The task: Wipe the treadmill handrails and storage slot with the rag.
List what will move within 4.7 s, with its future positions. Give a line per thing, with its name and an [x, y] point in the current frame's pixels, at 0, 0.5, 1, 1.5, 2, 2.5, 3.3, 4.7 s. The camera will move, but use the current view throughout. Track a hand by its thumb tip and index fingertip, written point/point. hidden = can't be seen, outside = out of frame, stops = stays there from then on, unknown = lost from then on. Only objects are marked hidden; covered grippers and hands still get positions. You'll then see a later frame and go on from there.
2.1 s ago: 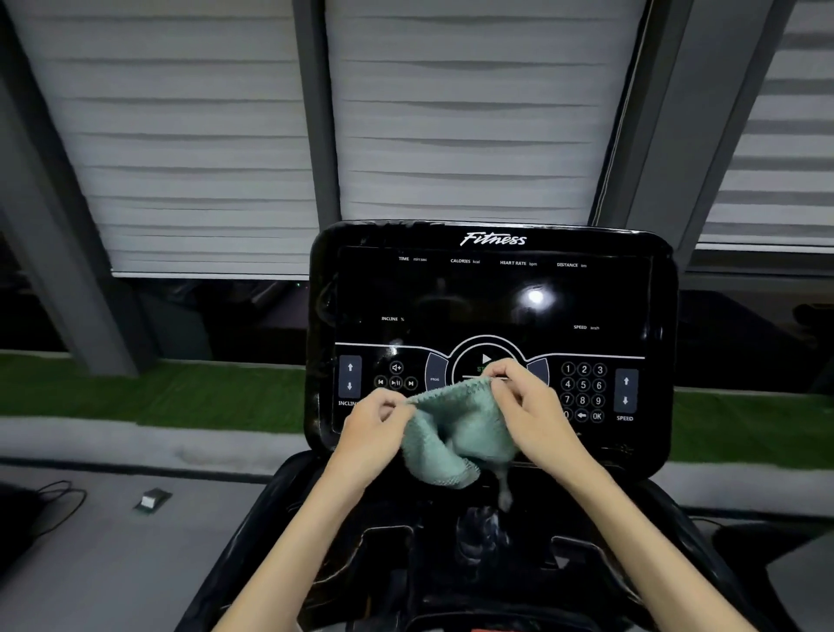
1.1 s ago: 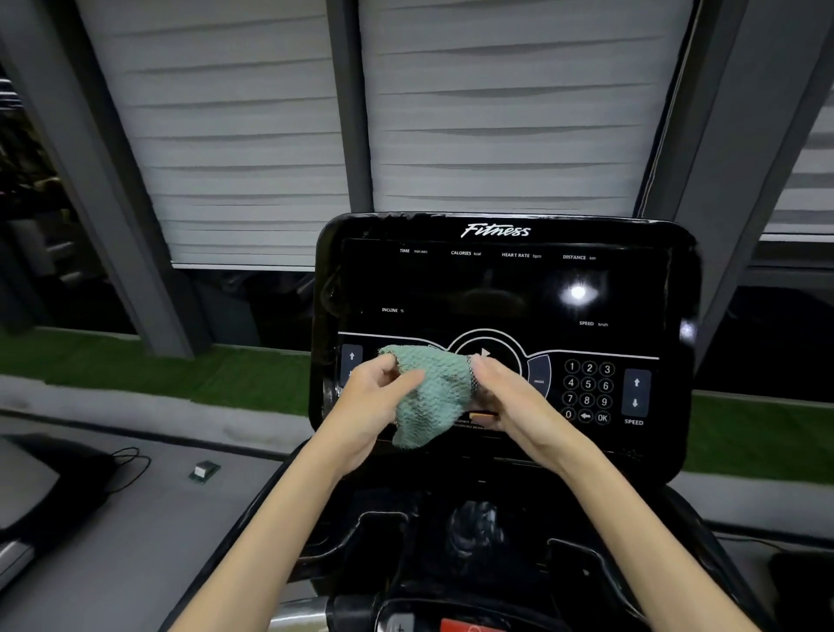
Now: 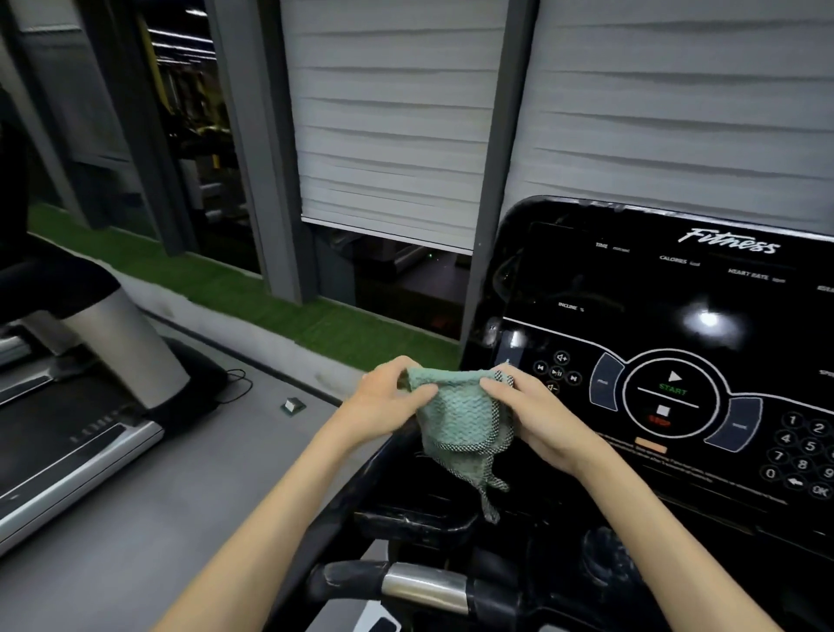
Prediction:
green cleaning rag: [461, 422] [413, 413] [390, 418] [405, 452] [406, 403] [401, 421] [395, 445] [327, 500]
left hand: [434, 388]/[426, 389] [392, 414]/[391, 387] [339, 414]/[356, 420] [339, 494]/[343, 472] [336, 530]/[338, 487] [338, 531]/[338, 485] [325, 542]/[324, 496] [299, 574]/[301, 526]
right hand: [476, 382]/[471, 390] [430, 415]/[427, 392] [426, 423]/[400, 425] [406, 449]/[406, 428] [412, 430]/[408, 423] [391, 433]/[397, 417] [386, 443]/[379, 429] [331, 508]/[320, 485]

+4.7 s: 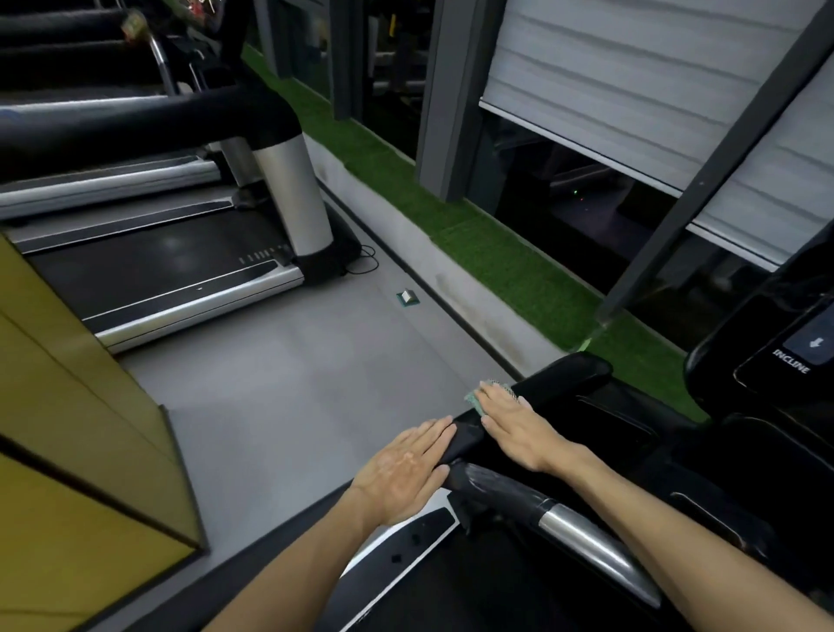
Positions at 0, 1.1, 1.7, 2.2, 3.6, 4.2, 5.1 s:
green cleaning rag: [480, 403] [486, 416] [560, 464] [537, 451] [601, 441] [615, 446] [604, 393]
left hand: [448, 462]/[452, 417] [433, 470]/[436, 420] [508, 423]/[509, 385] [534, 399]/[542, 372] [546, 405]/[547, 375] stops
right hand: [484, 413]/[474, 385] [492, 422]/[478, 388] [598, 479]/[550, 430] [537, 446]/[533, 409] [618, 415]/[637, 390] [622, 442]/[627, 416] [597, 390]/[616, 379]

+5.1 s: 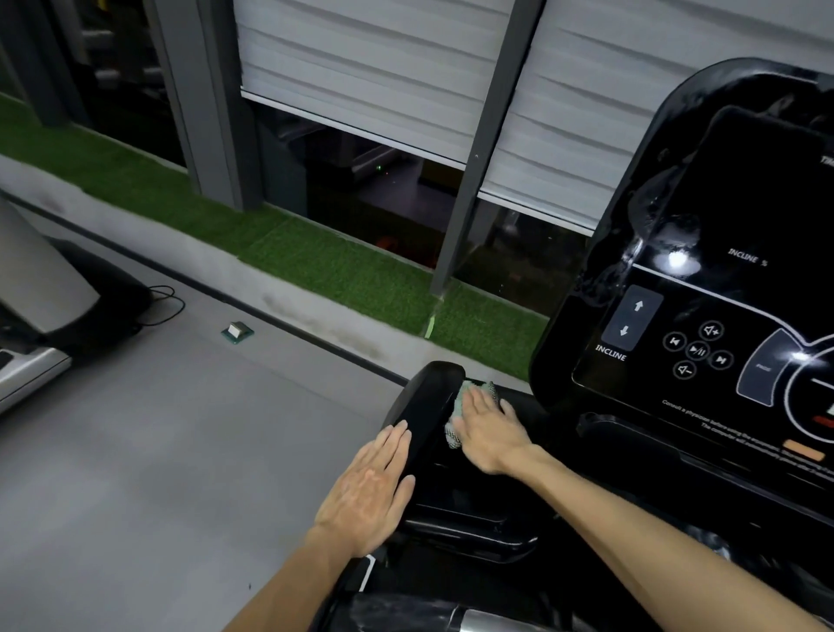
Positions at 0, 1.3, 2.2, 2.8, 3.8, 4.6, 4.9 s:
green cleaning rag: [465, 410] [498, 455] [567, 529] [667, 542] [545, 500] [678, 566] [762, 599]
left hand: [410, 475]/[408, 419] [408, 470]/[408, 419] [476, 418]/[462, 361] [668, 304]/[678, 244] [663, 302]/[679, 242] [665, 302]/[676, 240] [796, 340]/outside
right hand: [459, 413]/[471, 388] [502, 460]/[497, 426] [591, 542]/[568, 548] [668, 559]/[645, 513] [548, 498]/[524, 455] [684, 581]/[652, 525] [799, 610]/[718, 536]

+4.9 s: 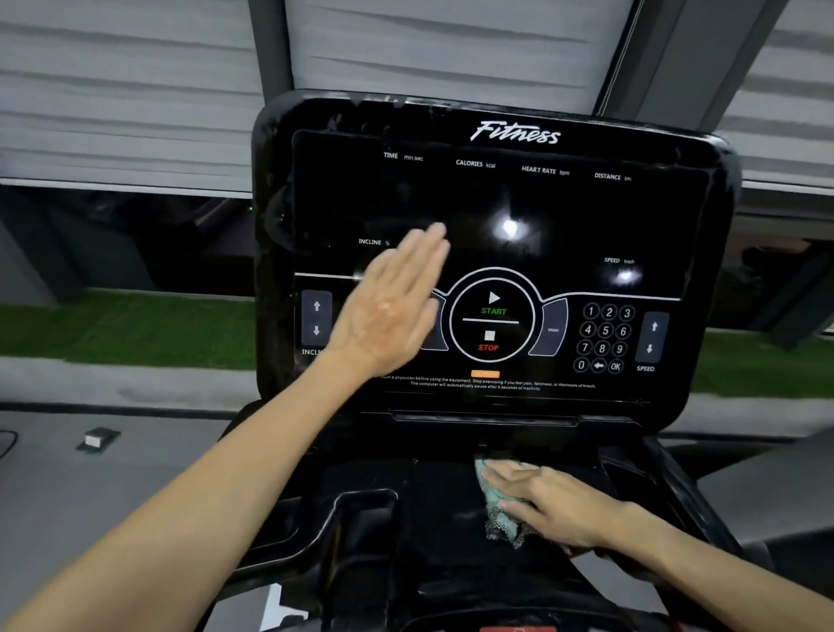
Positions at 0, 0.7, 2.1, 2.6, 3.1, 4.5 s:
green cleaning rag: [498, 503] [483, 507] [445, 511] [461, 499] [499, 504] [457, 498]
left hand: [430, 295]/[435, 237] [476, 319]/[494, 274] stops
right hand: [505, 502]/[478, 463] [475, 499]/[453, 463] [443, 509]/[422, 468] [457, 494]/[441, 481] [493, 499]/[474, 475] [470, 500]/[444, 479]

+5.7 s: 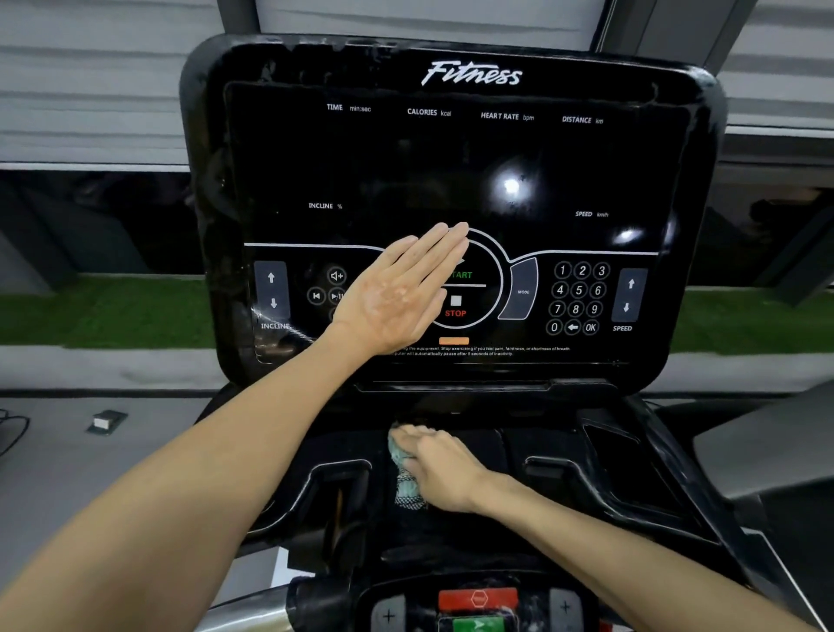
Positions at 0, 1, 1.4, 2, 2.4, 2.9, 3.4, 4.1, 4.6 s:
green cleaning rag: [405, 472] [501, 458] [508, 457] [544, 461] [532, 461] [642, 462] [711, 392] [630, 384] [597, 395]
left hand: [440, 284]/[456, 234] [440, 283]/[456, 233] [441, 284]/[457, 234] [521, 365]/[552, 316] [523, 376]/[547, 335] [578, 389]/[597, 373] [675, 352]/[673, 338] [605, 391]/[604, 353] [578, 375]/[547, 334]
right hand: [411, 458]/[393, 428] [515, 449]/[483, 437] [515, 455]/[491, 440] [547, 458]/[530, 429] [537, 451]/[510, 423] [645, 437]/[625, 413] [708, 362]/[660, 356] [641, 360]/[614, 346] [614, 381]/[626, 338]

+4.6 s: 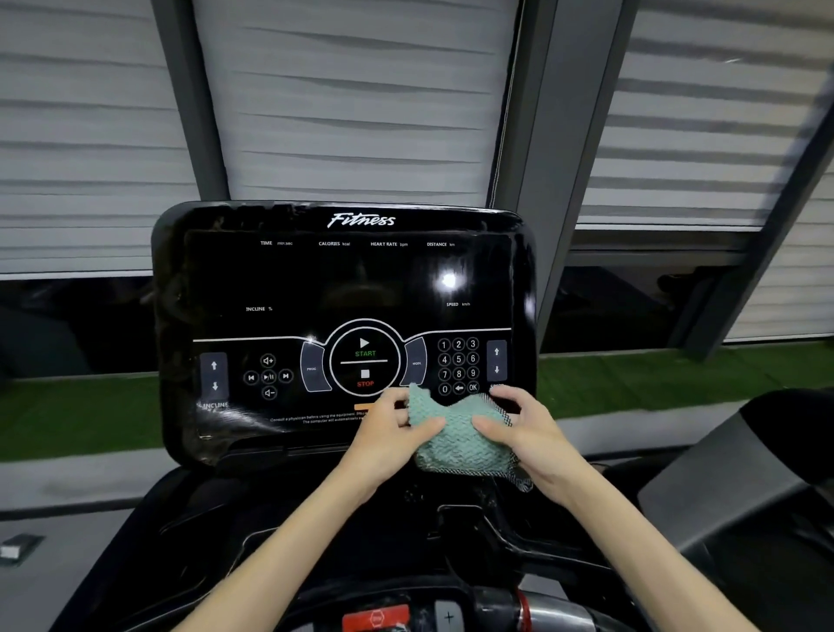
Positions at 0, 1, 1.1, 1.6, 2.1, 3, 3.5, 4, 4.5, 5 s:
green cleaning rag: [461, 435] [449, 444] [449, 437] [456, 423] [452, 420] [458, 435] [410, 489] [420, 500] [431, 537] [459, 491]
left hand: [442, 420]/[425, 393] [425, 380]/[432, 394] [419, 379]/[424, 393] [424, 420]/[427, 405] [415, 406]/[428, 388] [419, 437]/[440, 430] [388, 435]/[404, 393] [387, 434]/[400, 393] [387, 434]/[399, 393] [435, 438]/[457, 399]
right hand: [470, 422]/[482, 391] [469, 434]/[469, 403] [472, 433]/[466, 413] [489, 420]/[477, 401] [506, 417]/[493, 420] [459, 432]/[456, 417] [425, 512]/[422, 496] [444, 528]/[413, 506] [470, 540]/[424, 553] [480, 499]/[450, 477]

